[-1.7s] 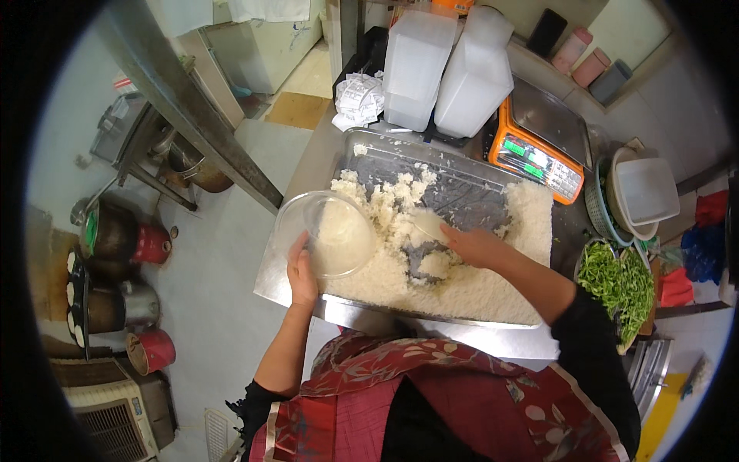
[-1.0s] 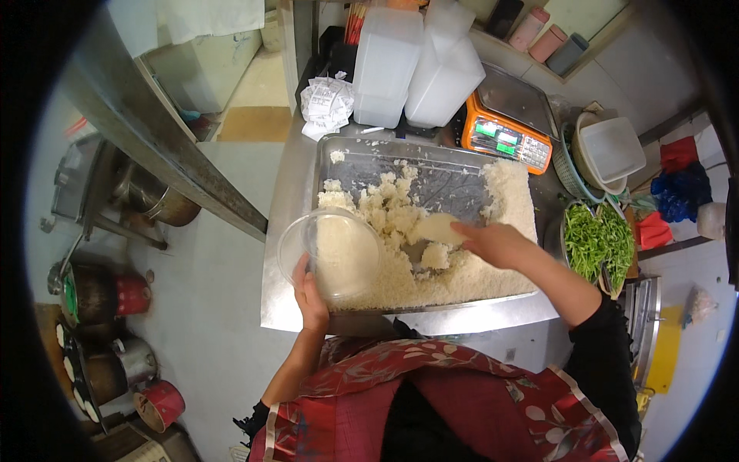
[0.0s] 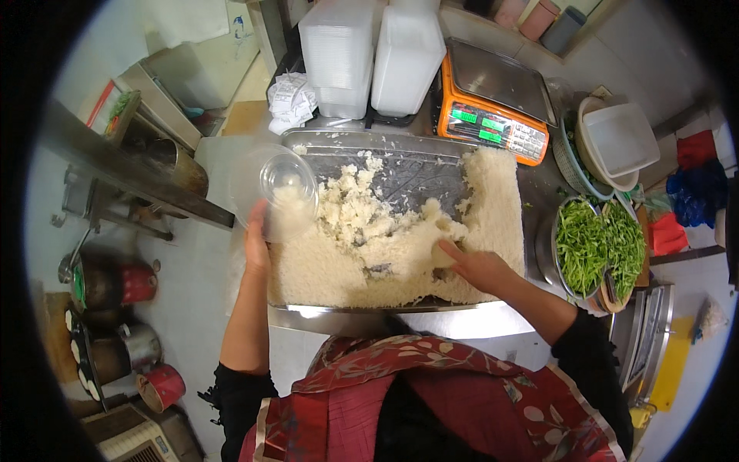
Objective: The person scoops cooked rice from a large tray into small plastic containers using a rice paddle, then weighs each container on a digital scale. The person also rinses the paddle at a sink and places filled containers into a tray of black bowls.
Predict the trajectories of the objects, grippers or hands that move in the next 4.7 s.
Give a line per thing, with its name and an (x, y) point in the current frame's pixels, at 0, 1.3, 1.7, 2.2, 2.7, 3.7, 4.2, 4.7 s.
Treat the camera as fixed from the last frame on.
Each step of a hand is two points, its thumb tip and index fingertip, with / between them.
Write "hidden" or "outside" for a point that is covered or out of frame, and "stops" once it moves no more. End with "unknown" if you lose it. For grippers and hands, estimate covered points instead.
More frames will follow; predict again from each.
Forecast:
clear round plastic container: (275, 192) (258, 222) (261, 223) (263, 225) (273, 218) (268, 230) (260, 226) (251, 233)
cream plastic rice paddle: (436, 247) (421, 247) (423, 250) (415, 219) (417, 228) (397, 225) (420, 228) (414, 239)
left hand: (259, 215)/(269, 200) (249, 250)/(258, 233) (249, 248)/(260, 232) (252, 250)/(260, 232) (258, 244)/(269, 228) (257, 255)/(270, 241) (249, 256)/(260, 240) (239, 268)/(242, 246)
right hand: (455, 269)/(446, 243) (450, 276)/(436, 248) (451, 265)/(439, 241) (441, 240)/(430, 213) (432, 249)/(427, 226) (418, 244)/(409, 217) (437, 260)/(433, 230) (430, 258)/(423, 231)

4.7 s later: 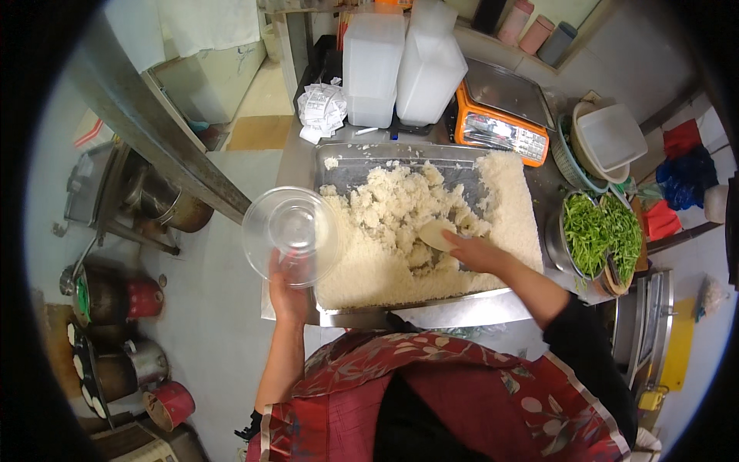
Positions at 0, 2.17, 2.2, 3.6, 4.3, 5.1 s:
clear round plastic container: (290, 236) (312, 234) (314, 233) (355, 156) (373, 178) (390, 177)
cream plastic rice paddle: (440, 236) (409, 193) (402, 182) (481, 254) (414, 175) (395, 177)
left hand: (282, 268)/(278, 249) (295, 262)/(293, 245) (295, 262)/(293, 245) (342, 178)/(332, 138) (373, 177)/(344, 157) (371, 172)/(351, 169)
right hand: (456, 251)/(447, 228) (430, 205)/(418, 188) (424, 193)/(412, 175) (494, 260)/(492, 269) (434, 198)/(431, 195) (412, 209)/(415, 205)

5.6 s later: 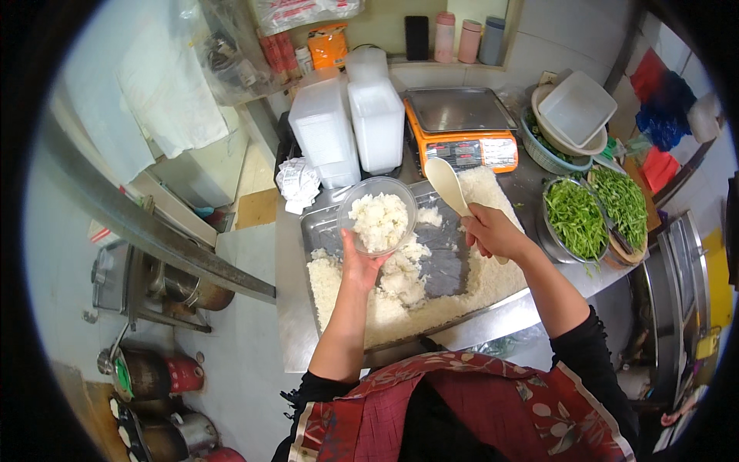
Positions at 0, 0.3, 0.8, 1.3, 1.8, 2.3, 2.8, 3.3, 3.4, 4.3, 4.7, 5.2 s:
clear round plastic container: (378, 216) (425, 207) (370, 216) (334, 242) (322, 259) (375, 234) (444, 137) (456, 109) stops
cream plastic rice paddle: (448, 189) (433, 213) (454, 208) (438, 204) (401, 235) (389, 224) (531, 219) (543, 248) (535, 244) (423, 241) (447, 223) (413, 232)
left hand: (342, 229)/(367, 222) (385, 215)/(405, 212) (331, 232)/(349, 226) (295, 264)/(315, 251) (294, 280)/(307, 267) (351, 246)/(348, 246) (414, 141)/(425, 148) (437, 114)/(437, 131) (436, 128)/(431, 137) (356, 237)/(362, 235) (372, 250)/(367, 244) (381, 235)/(384, 228)
right hand: (464, 223)/(464, 230) (451, 243)/(458, 253) (464, 224)/(463, 232) (451, 217)/(454, 219) (411, 240)/(415, 247) (427, 241)/(423, 230) (541, 253)/(538, 257) (546, 279)/(541, 280) (539, 279)/(535, 280) (443, 254)/(444, 261) (463, 238)/(470, 244) (431, 244)/(434, 253)

